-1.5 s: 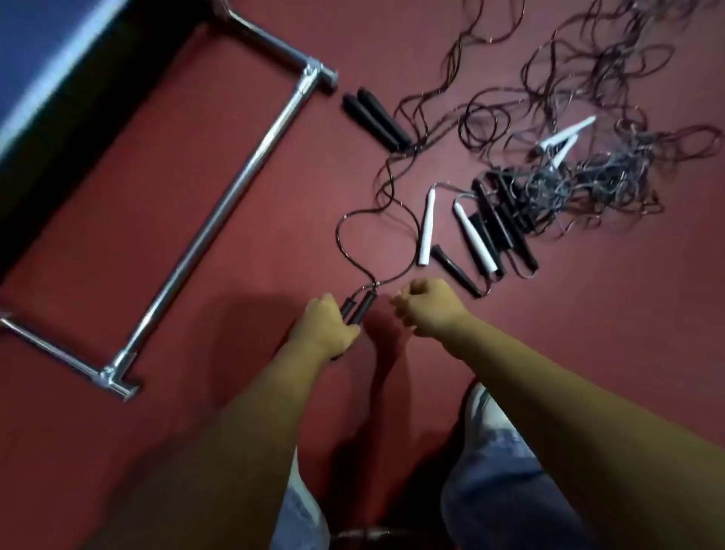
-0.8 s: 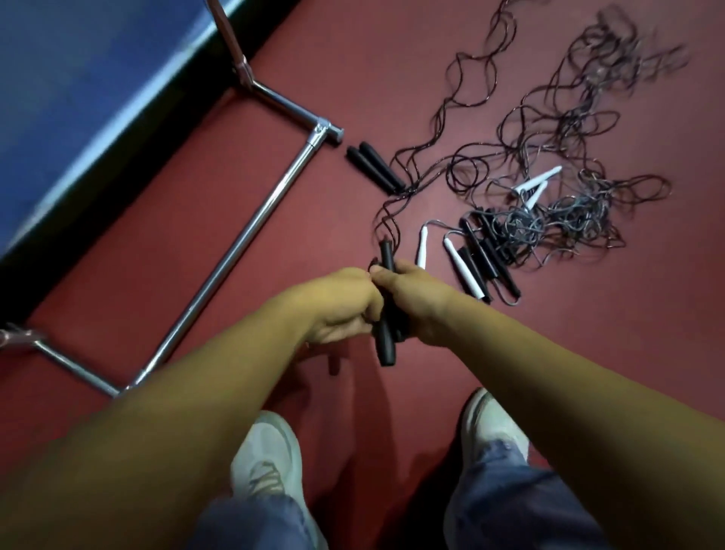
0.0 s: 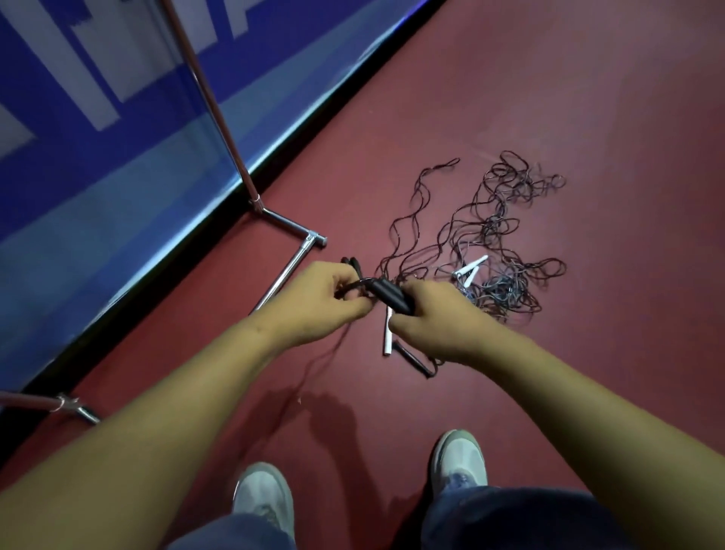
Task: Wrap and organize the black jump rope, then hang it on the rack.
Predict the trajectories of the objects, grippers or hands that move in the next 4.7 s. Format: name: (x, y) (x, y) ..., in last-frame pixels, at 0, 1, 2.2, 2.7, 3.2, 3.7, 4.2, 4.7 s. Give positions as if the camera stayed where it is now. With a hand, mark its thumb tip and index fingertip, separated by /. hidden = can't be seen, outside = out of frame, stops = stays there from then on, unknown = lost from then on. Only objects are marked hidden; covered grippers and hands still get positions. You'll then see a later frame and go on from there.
black jump rope: (392, 296) (461, 257) (441, 269) (424, 315) (474, 252) (483, 264) (537, 224) (481, 258)
left hand: (369, 302)/(347, 305) (387, 282)/(383, 289) (416, 282)/(410, 287) (417, 275)/(412, 267) (429, 276)/(442, 286) (430, 303)/(400, 324) (428, 305)/(382, 327) (422, 269)/(414, 270)
right hand: (395, 317)/(403, 316) (444, 255)/(407, 237) (429, 253)/(454, 255) (413, 358)/(435, 304) (450, 278)/(453, 229) (458, 271)/(465, 266) (500, 197)/(510, 212) (450, 275)/(464, 271)

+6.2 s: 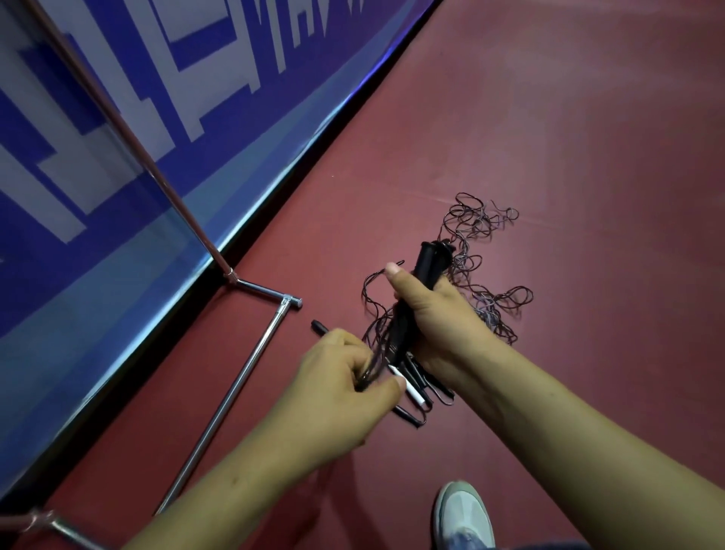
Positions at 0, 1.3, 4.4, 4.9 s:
black jump rope: (415, 297) (378, 317) (370, 381) (374, 360)
left hand: (404, 379)/(360, 397) (383, 357)/(385, 374) (344, 375)/(340, 404) (342, 421)/(340, 434)
right hand: (384, 267)/(404, 280) (334, 317)/(348, 327) (348, 436)/(371, 432) unknown

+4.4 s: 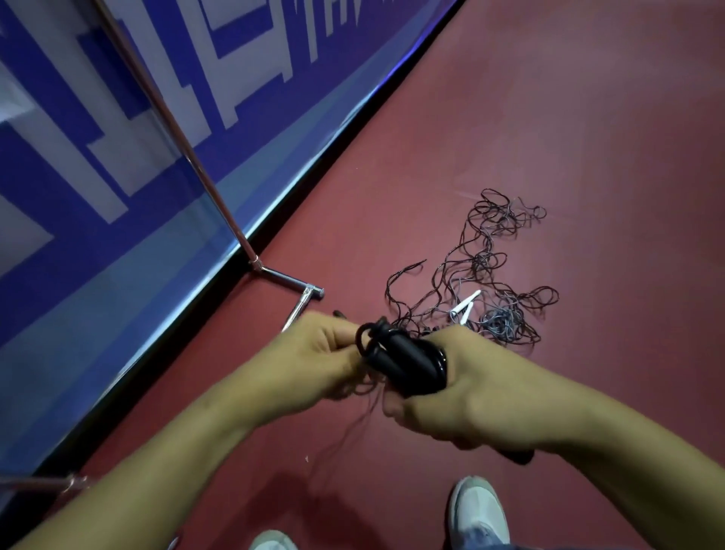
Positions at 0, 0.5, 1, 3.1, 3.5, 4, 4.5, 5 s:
black jump rope: (413, 364) (417, 344) (387, 428) (438, 339) (413, 439) (418, 349) (445, 334) (414, 323)
left hand: (385, 357)/(383, 384) (383, 401)/(383, 413) (389, 380)/(386, 373) (389, 385)/(381, 393) (415, 411)/(407, 405) (397, 346)/(416, 351) (471, 363)/(457, 371) (421, 336)/(421, 357)

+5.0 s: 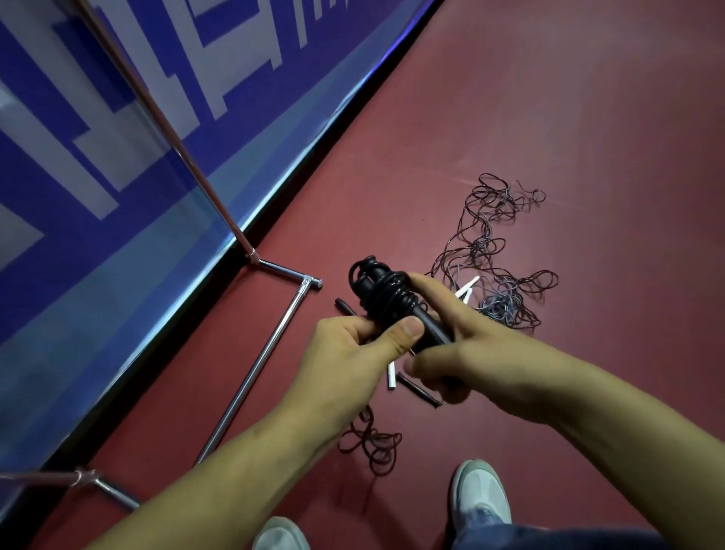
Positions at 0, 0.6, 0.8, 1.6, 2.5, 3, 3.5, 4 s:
black jump rope: (406, 311) (410, 290) (413, 358) (422, 303) (409, 298) (380, 387) (445, 276) (382, 401)
left hand: (413, 324)/(414, 345) (416, 366)/(384, 389) (406, 357)/(380, 362) (429, 382)/(403, 398) (406, 369)/(392, 398) (376, 315)/(373, 321) (404, 397)/(400, 432) (384, 322)/(380, 334)
right hand: (407, 363)/(380, 280) (432, 316)/(439, 318) (415, 353)/(424, 350) (452, 319)/(458, 307) (432, 314)/(437, 302) (408, 395)/(417, 388) (469, 300)/(467, 297) (413, 399)/(404, 391)

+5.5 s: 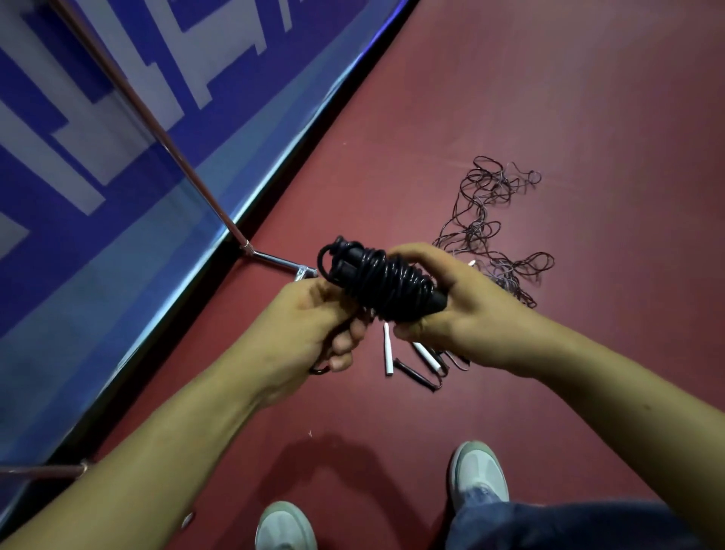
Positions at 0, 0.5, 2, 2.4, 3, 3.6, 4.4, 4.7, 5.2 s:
black jump rope: (397, 287) (406, 279) (396, 271) (394, 272) (390, 273) (391, 280) stops
left hand: (360, 298)/(365, 316) (331, 256)/(340, 250) (324, 253)/(346, 240) unknown
right hand: (399, 328)/(382, 266) (399, 327)/(386, 265) (395, 325)/(386, 282) unknown

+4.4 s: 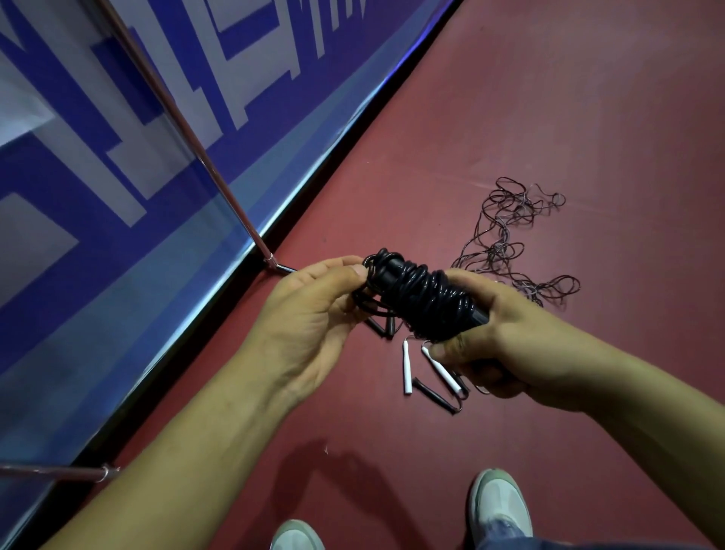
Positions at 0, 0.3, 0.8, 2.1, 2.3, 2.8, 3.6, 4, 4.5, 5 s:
black jump rope: (428, 302) (427, 308) (427, 306) (425, 325) (417, 327) (412, 332) (355, 353) (127, 264) hidden hidden
left hand: (368, 266)/(389, 266) (368, 288)/(397, 286) (360, 283)/(361, 274) (372, 311)/(365, 314) (354, 272)/(348, 275) (345, 266)/(340, 263) (259, 193)/(266, 200) outside unknown
right hand: (430, 354)/(413, 303) (425, 353)/(412, 299) (431, 359)/(415, 306) (434, 367)/(417, 326) (421, 371)/(413, 346) (407, 389)/(413, 383) (345, 413)/(356, 410) (152, 375)/(137, 293) unknown

